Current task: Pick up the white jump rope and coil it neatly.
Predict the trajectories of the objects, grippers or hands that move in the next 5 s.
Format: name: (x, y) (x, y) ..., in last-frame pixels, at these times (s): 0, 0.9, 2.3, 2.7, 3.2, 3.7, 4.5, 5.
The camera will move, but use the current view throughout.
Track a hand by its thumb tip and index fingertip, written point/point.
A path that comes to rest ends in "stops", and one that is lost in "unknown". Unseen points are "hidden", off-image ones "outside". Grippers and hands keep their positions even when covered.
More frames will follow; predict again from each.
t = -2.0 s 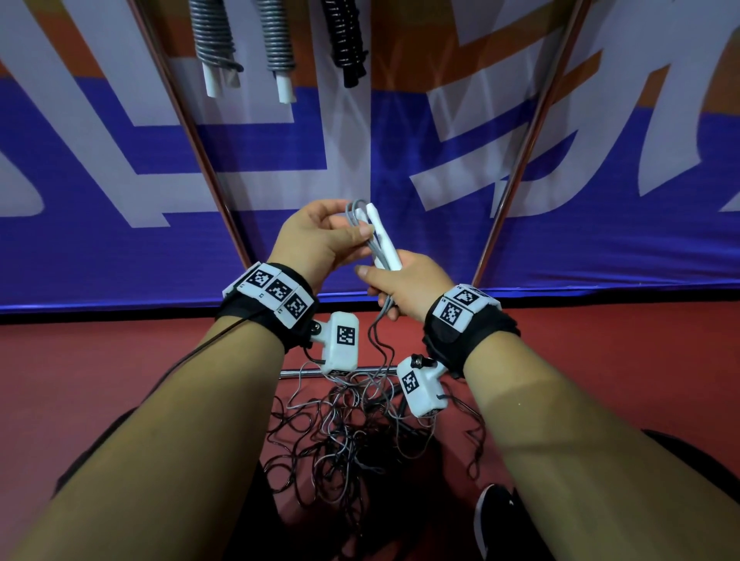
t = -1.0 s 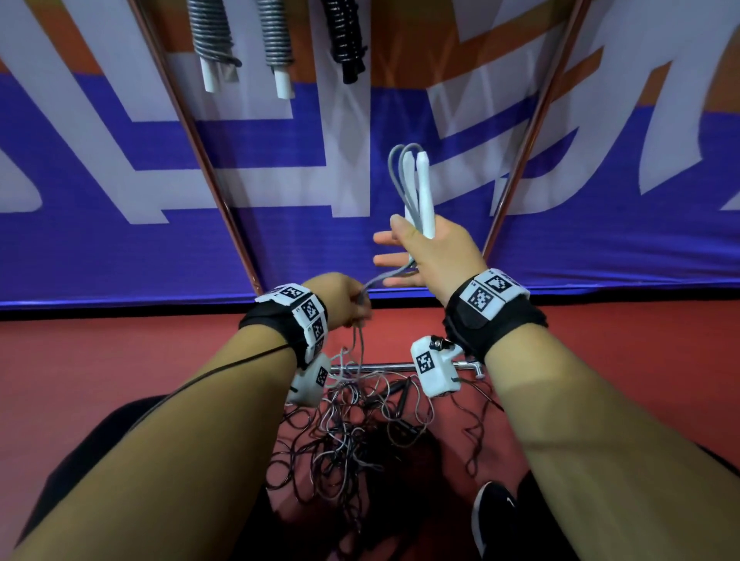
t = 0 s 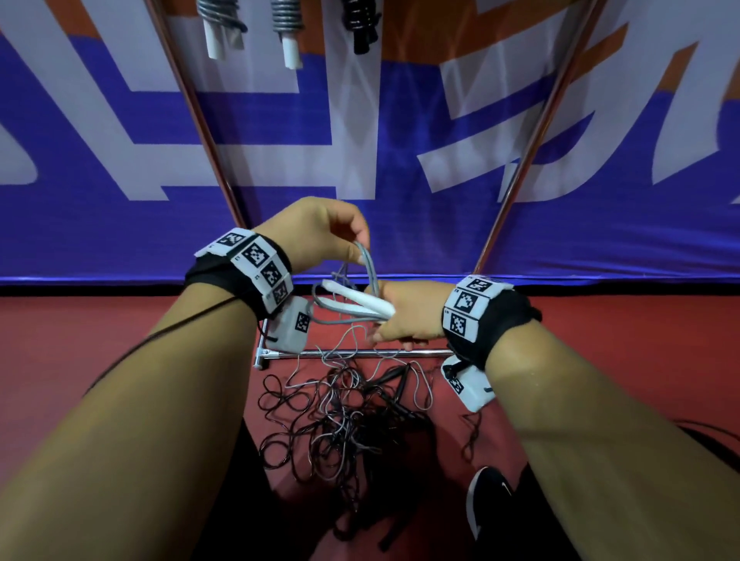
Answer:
white-handled jump rope with grey cord: (370, 305) (412, 239) (388, 229) (396, 237) (412, 231) (402, 234) (382, 298) (398, 295)
left hand: (361, 262)/(363, 248) (391, 291)/(388, 296) (391, 199)/(385, 228) (402, 209)/(388, 255) (417, 240)/(411, 271) (397, 258)/(393, 283) (350, 274)/(354, 274) (371, 285)/(382, 278)
right hand: (368, 341)/(372, 316) (409, 261)/(410, 259) (377, 268)/(382, 248) (402, 265)/(400, 260) (419, 262)/(411, 273) (399, 271)/(397, 255) (401, 332)/(389, 328) (403, 312)/(411, 330)

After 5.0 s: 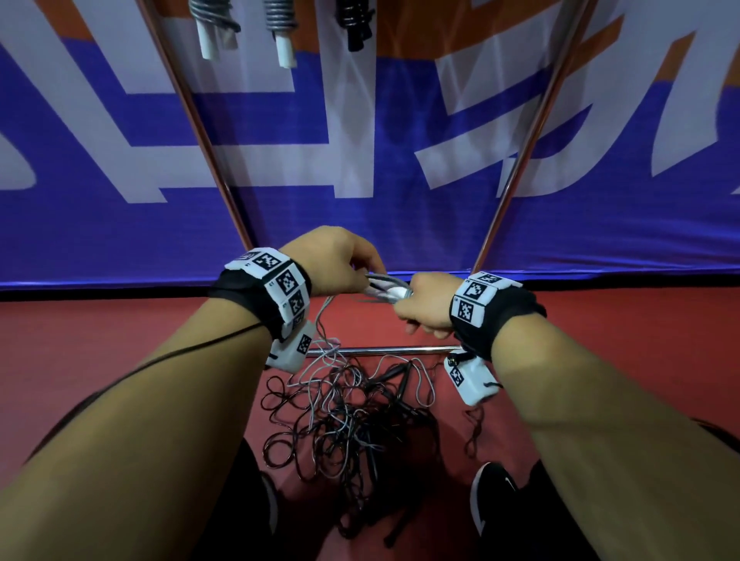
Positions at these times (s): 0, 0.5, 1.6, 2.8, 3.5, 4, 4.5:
white-handled jump rope with grey cord: (398, 293) (431, 234) (412, 231) (406, 222) (387, 249) (383, 308) (396, 305)
left hand: (370, 283)/(381, 276) (335, 279)/(338, 277) (400, 235)/(395, 260) (397, 252)/(392, 281) (376, 268)/(364, 263) (357, 289)/(381, 273) (379, 294)/(395, 277)
right hand: (403, 310)/(411, 327) (433, 253)/(439, 258) (415, 251)/(405, 234) (385, 229)/(399, 249) (391, 273)/(393, 268) (397, 339)/(388, 324) (403, 319)/(418, 333)

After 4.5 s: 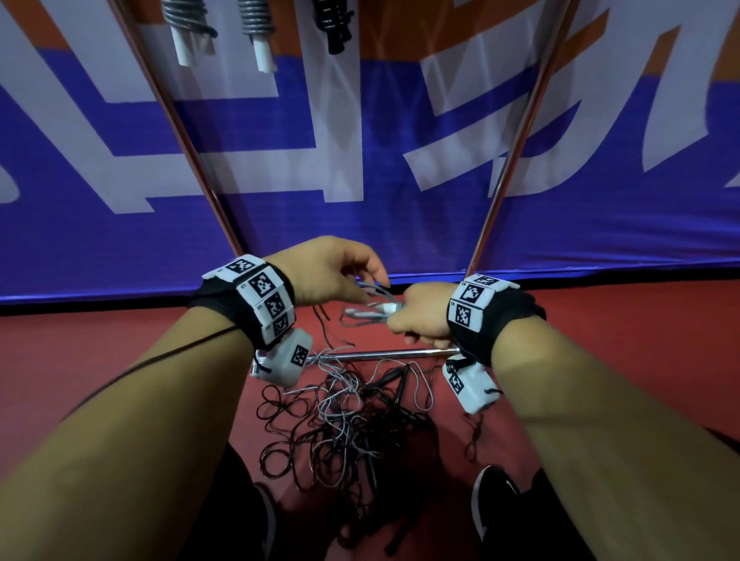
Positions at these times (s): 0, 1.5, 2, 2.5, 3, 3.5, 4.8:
white-handled jump rope with grey cord: (386, 311) (392, 239) (383, 238) (376, 273) (379, 311) (409, 242) (396, 235)
left hand: (368, 300)/(384, 283) (375, 283)/(392, 284) (376, 290)/(377, 287) (356, 253)/(369, 237) (363, 277)/(368, 269) (385, 281)/(377, 256) (387, 262)/(390, 279)
right hand: (395, 325)/(409, 339) (391, 230)/(391, 250) (389, 242)/(388, 249) (384, 294)/(369, 288) (391, 325)/(398, 330) (409, 257)/(420, 271) (394, 219)/(392, 242)

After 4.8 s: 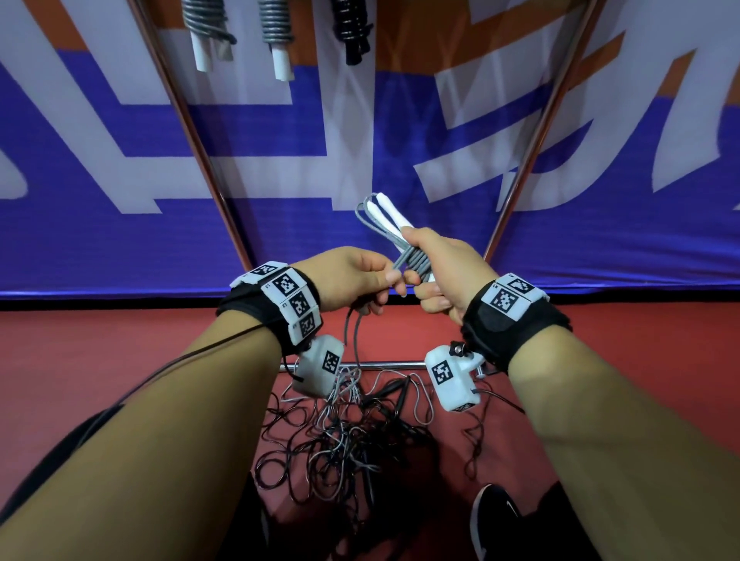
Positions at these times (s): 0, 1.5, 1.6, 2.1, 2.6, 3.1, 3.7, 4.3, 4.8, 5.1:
white-handled jump rope with grey cord: (406, 246) (416, 271) (416, 269) (410, 259) (409, 265) (410, 262) (404, 266) (384, 339) (390, 326) (410, 291)
left hand: (396, 273)/(398, 291) (386, 288)/(389, 274) (384, 288)/(385, 276) (383, 255)/(389, 281) (393, 258)/(396, 281) (398, 261)/(397, 283) (372, 280)/(378, 292) (377, 293)/(387, 288) (380, 294)/(392, 291) (384, 293)/(402, 281)
right hand: (405, 231)/(402, 253) (407, 276)/(432, 297) (403, 273)/(429, 297) (406, 265)/(414, 280) (400, 236)/(396, 277) (401, 242)/(401, 276) (396, 255)/(401, 276) (382, 346)/(389, 342) (380, 327)/(389, 333) (405, 294)/(417, 317)

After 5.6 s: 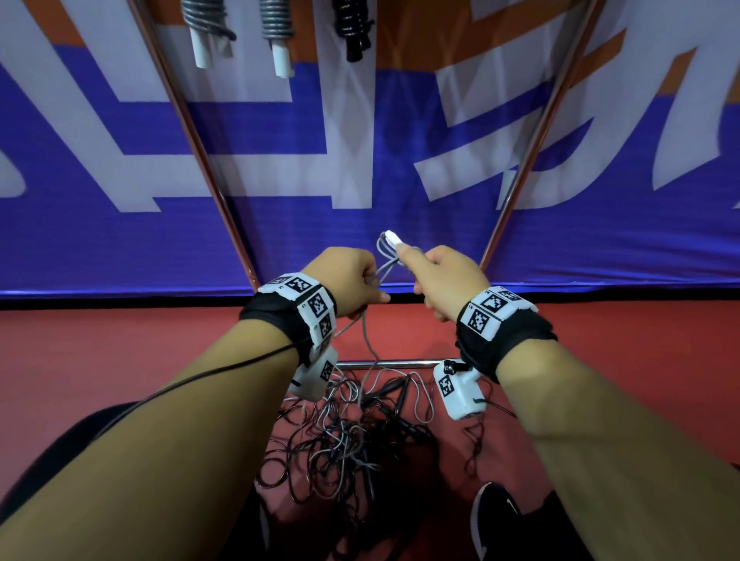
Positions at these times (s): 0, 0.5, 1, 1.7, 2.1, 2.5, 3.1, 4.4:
white-handled jump rope with grey cord: (397, 252) (410, 255) (402, 248) (409, 261) (410, 265) (403, 269) (389, 335) (424, 271)
left hand: (386, 297)/(366, 287) (399, 257)/(400, 280) (393, 276)/(397, 283) (393, 299)/(397, 296) (389, 292)/(393, 301) (391, 289)/(390, 291) (375, 293)/(386, 286) (399, 268)/(395, 274)
right hand: (400, 240)/(424, 282) (413, 233)/(418, 262) (410, 236)/(419, 264) (404, 243)/(411, 251) (402, 243)/(412, 261) (399, 250)/(390, 275) (382, 332)/(396, 338) (424, 240)/(420, 265)

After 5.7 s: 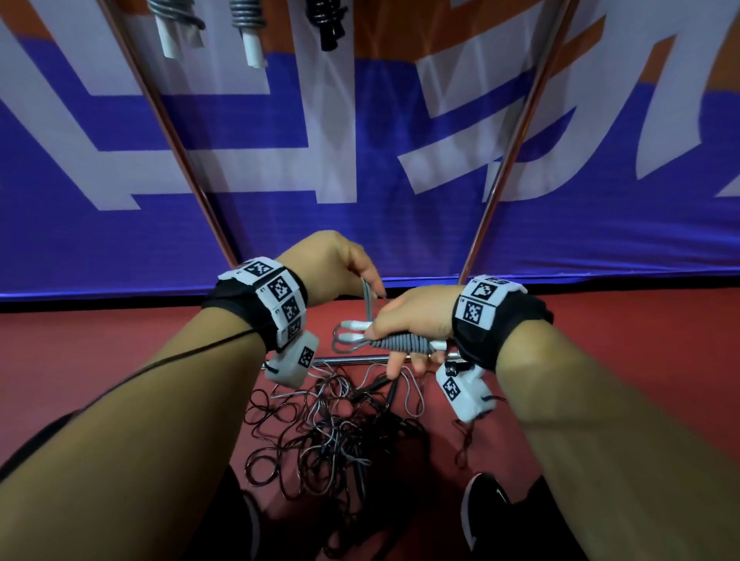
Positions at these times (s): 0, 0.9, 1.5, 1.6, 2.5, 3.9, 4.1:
white-handled jump rope with grey cord: (393, 341) (391, 260) (395, 246) (395, 247) (410, 257) (392, 322) (389, 324)
left hand: (371, 293)/(381, 290) (373, 298)/(363, 289) (371, 275)/(368, 263) (372, 270)/(380, 265) (385, 270)/(368, 264) (360, 293)/(377, 285) (362, 286)/(381, 284)
right hand: (368, 333)/(378, 340) (388, 233)/(403, 268) (396, 232)/(403, 253) (397, 233)/(405, 252) (396, 219)/(396, 244) (367, 309)/(370, 320) (366, 314)/(372, 324)

